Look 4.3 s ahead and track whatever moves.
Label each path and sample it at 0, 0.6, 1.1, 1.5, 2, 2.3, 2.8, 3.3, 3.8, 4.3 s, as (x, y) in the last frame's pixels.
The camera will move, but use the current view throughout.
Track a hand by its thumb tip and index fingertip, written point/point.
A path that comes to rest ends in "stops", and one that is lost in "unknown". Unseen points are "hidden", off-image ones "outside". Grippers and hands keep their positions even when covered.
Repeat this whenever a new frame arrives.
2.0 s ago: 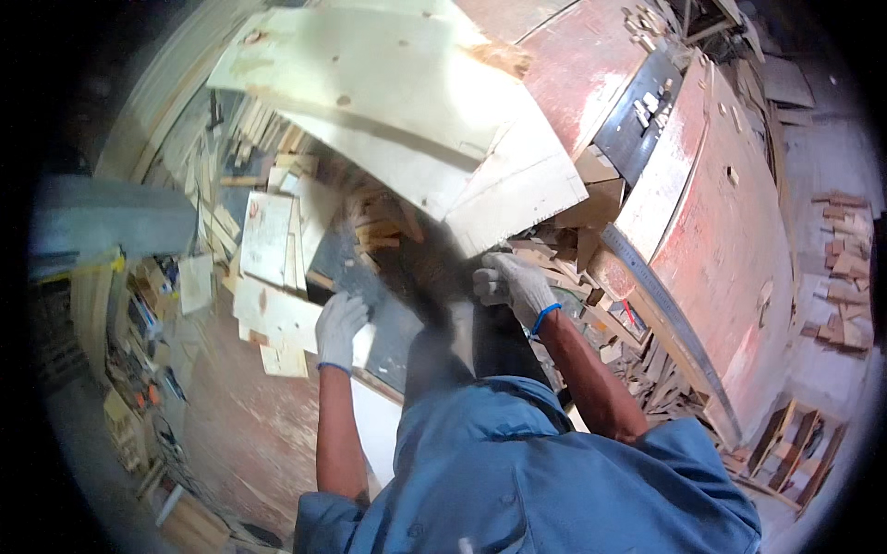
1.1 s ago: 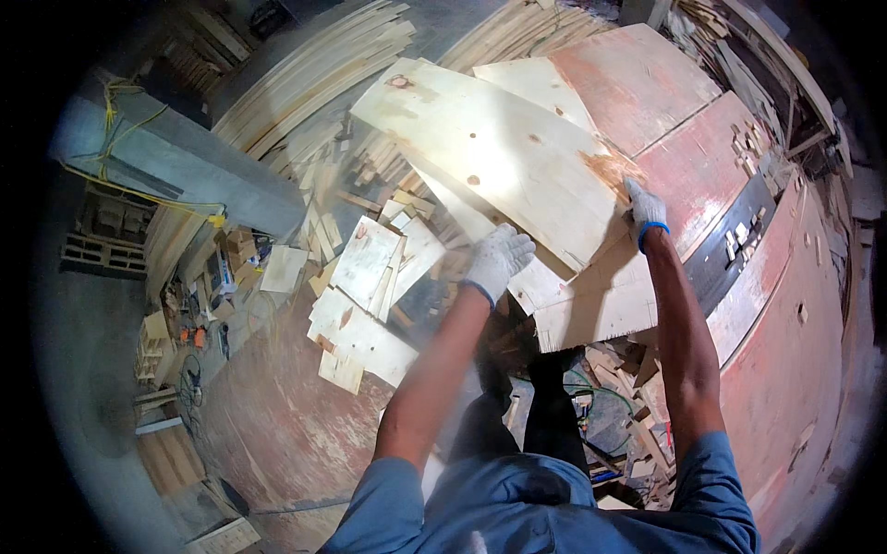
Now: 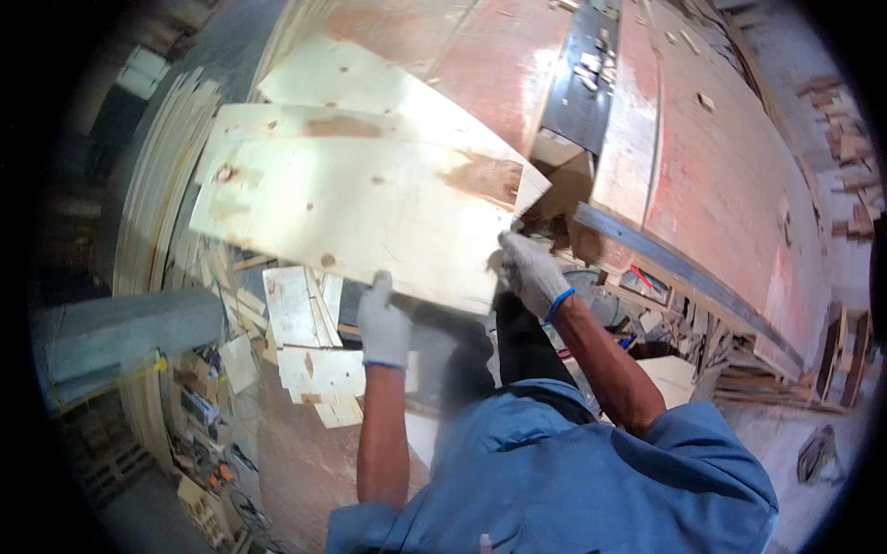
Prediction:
plywood board with knothole and brown corner stain: (358, 215) (428, 221) (496, 116) (496, 100) (492, 93) (497, 91) (499, 87) (495, 86) (499, 80) (499, 76)
left hand: (386, 281)/(393, 275) (321, 272)/(327, 257) (391, 139)/(396, 141) (395, 105)/(403, 112) (387, 100)/(394, 106) (397, 91)/(403, 98) (399, 90)/(404, 100) (389, 94)/(394, 99) (399, 87)/(402, 92) (402, 84)/(405, 85)
right hand: (499, 253)/(496, 256) (577, 258)/(571, 261) (619, 180)/(611, 182) (607, 160)/(598, 168) (600, 148)/(592, 155) (594, 152)/(589, 157) (598, 148)/(592, 151) (602, 138)/(595, 143) (601, 135)/(596, 137) (601, 132)/(596, 133)

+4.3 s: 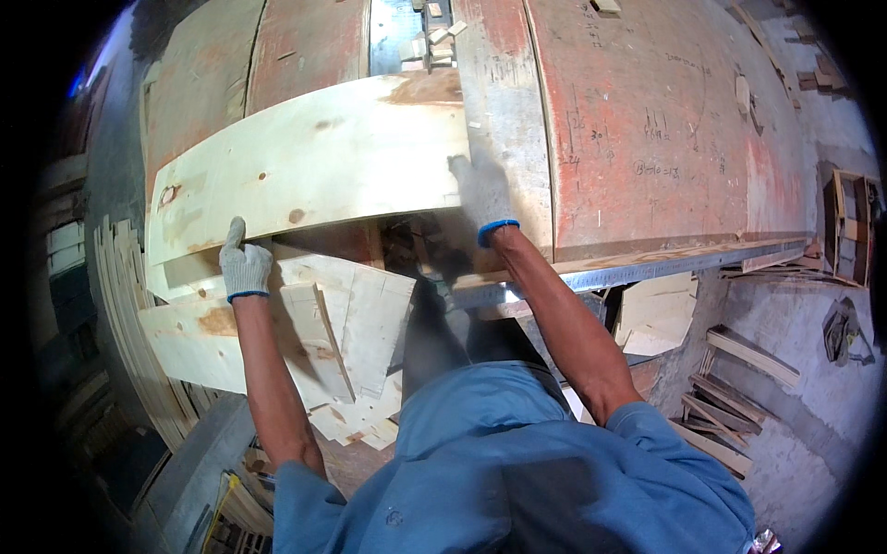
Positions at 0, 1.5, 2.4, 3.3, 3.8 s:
plywood board with knothole and brown corner stain: (310, 161) (410, 296) (488, 283) (510, 290) (521, 294)
left hand: (238, 222)/(243, 215) (459, 370)/(462, 357) (394, 285)/(392, 275) (468, 372)/(465, 370) (411, 485)/(430, 487)
right hand: (459, 159)/(458, 154) (469, 363)/(457, 363) (544, 317)/(532, 308) (579, 339)/(576, 322) (585, 333)/(579, 326)

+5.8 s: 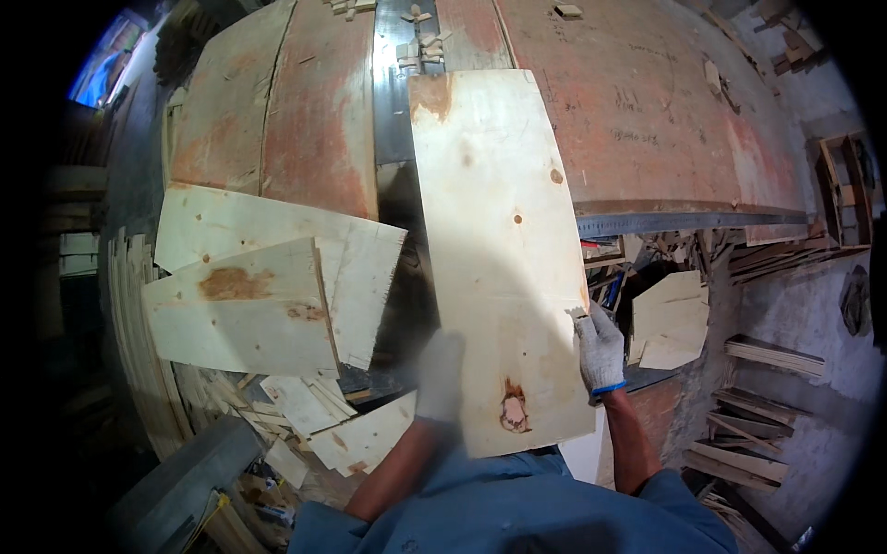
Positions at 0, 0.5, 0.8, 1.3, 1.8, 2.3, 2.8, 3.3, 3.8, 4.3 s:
plywood board with knothole and brown corner stain: (499, 253) (501, 247) (501, 245) (501, 238) (501, 232) (500, 224) (500, 229) (458, 278) (407, 283) (399, 277)
left hand: (460, 339)/(467, 337) (460, 331)/(466, 333) (457, 326)/(464, 329) (458, 322)/(464, 325) (463, 308)/(470, 314) (461, 299)/(468, 303) (457, 302)/(463, 310) (423, 367)/(421, 367) (352, 350)/(364, 361) (341, 344)/(347, 360)
right hand: (582, 316)/(581, 305) (583, 308)/(583, 296) (582, 304)/(581, 292) (583, 293)/(581, 282) (584, 285)/(582, 273) (583, 275)/(578, 277) (582, 281)/(578, 271) (544, 330)/(542, 314) (487, 327)/(483, 319) (477, 327)/(474, 308)

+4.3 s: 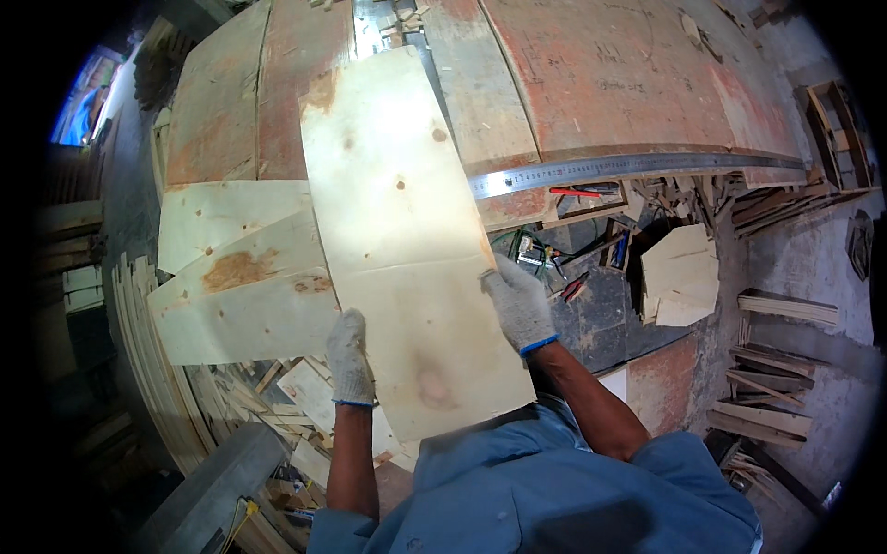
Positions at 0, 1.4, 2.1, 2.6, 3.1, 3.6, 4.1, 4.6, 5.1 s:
plywood board with knothole and brown corner stain: (403, 237) (397, 229) (396, 231) (394, 225) (393, 221) (391, 215) (389, 212) (391, 212) (463, 251)
left hand: (352, 315)/(359, 331) (341, 307)/(352, 317) (342, 313)/(352, 316) (339, 302)/(352, 307) (332, 302)/(339, 294) (332, 294)/(339, 285) (329, 284)/(339, 277) (326, 284)/(332, 275) (447, 335)/(460, 324)
right hand: (488, 277)/(483, 260) (482, 267)/(478, 255) (479, 274)/(474, 261) (479, 265)/(473, 259) (475, 257)/(471, 258) (472, 251)/(472, 259) (468, 247)/(468, 253) (464, 244)/(460, 252) (622, 304)/(602, 297)

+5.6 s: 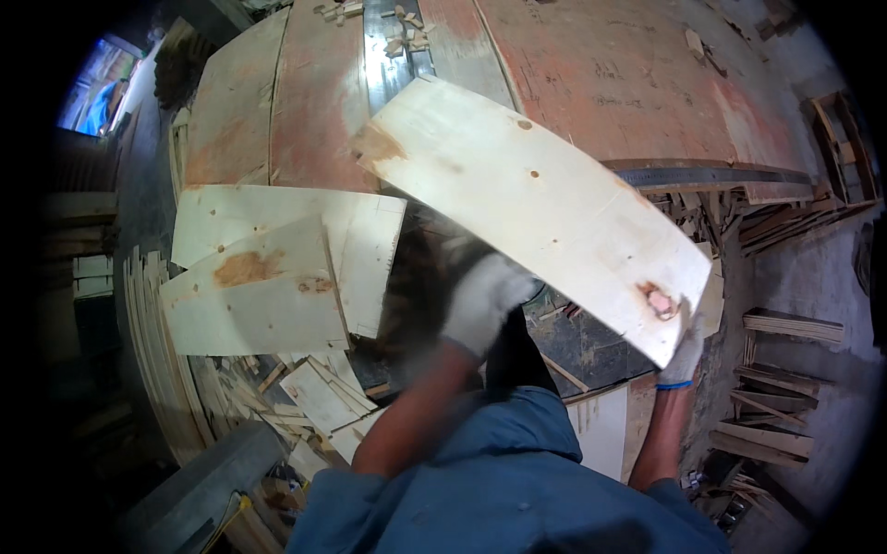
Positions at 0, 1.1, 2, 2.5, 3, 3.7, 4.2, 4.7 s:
plywood board with knothole and brown corner stain: (534, 205) (537, 109) (535, 103) (534, 101) (532, 98) (529, 91) (530, 92) (420, 207)
left hand: (508, 266)/(523, 256) (410, 159)/(415, 166) (408, 154)/(409, 159) (406, 154)/(407, 157) (403, 147)/(404, 151) (395, 138)/(398, 143) (383, 128)/(393, 131) (324, 371)/(316, 355)
right hand: (702, 313)/(677, 292) (675, 137)/(664, 139) (668, 127)/(662, 126) (672, 126)/(665, 126) (675, 125)/(667, 126) (676, 119)/(667, 120) (691, 112)/(683, 113) (635, 95)/(616, 96)

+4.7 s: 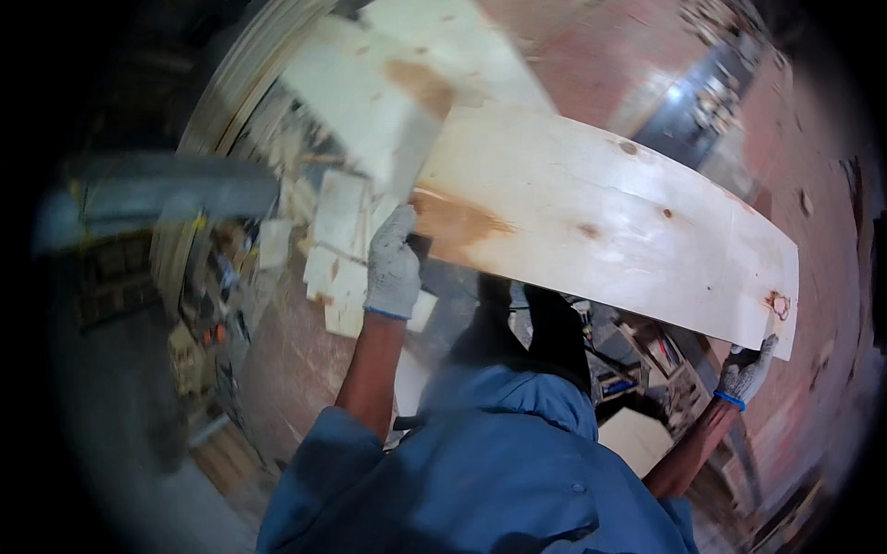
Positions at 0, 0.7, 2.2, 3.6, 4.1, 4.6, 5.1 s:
plywood board with knothole and brown corner stain: (617, 224) (311, 276) hidden hidden hidden hidden hidden
plywood board with long brown streak: (374, 100) (374, 100) (521, 134) (601, 98) (573, 75) (583, 74) (600, 82)
left hand: (403, 228)/(409, 208) (287, 331)/(293, 321) (436, 161)/(447, 158) (536, 96)/(536, 105) (551, 110)/(553, 116) (556, 107)/(557, 115) (542, 87)/(548, 96)
right hand: (773, 338)/(765, 320) (478, 250)/(470, 256) (623, 223)/(626, 213) (666, 216)/(661, 214) (669, 215)/(667, 216) (674, 214)/(665, 216) (672, 199)/(673, 196)

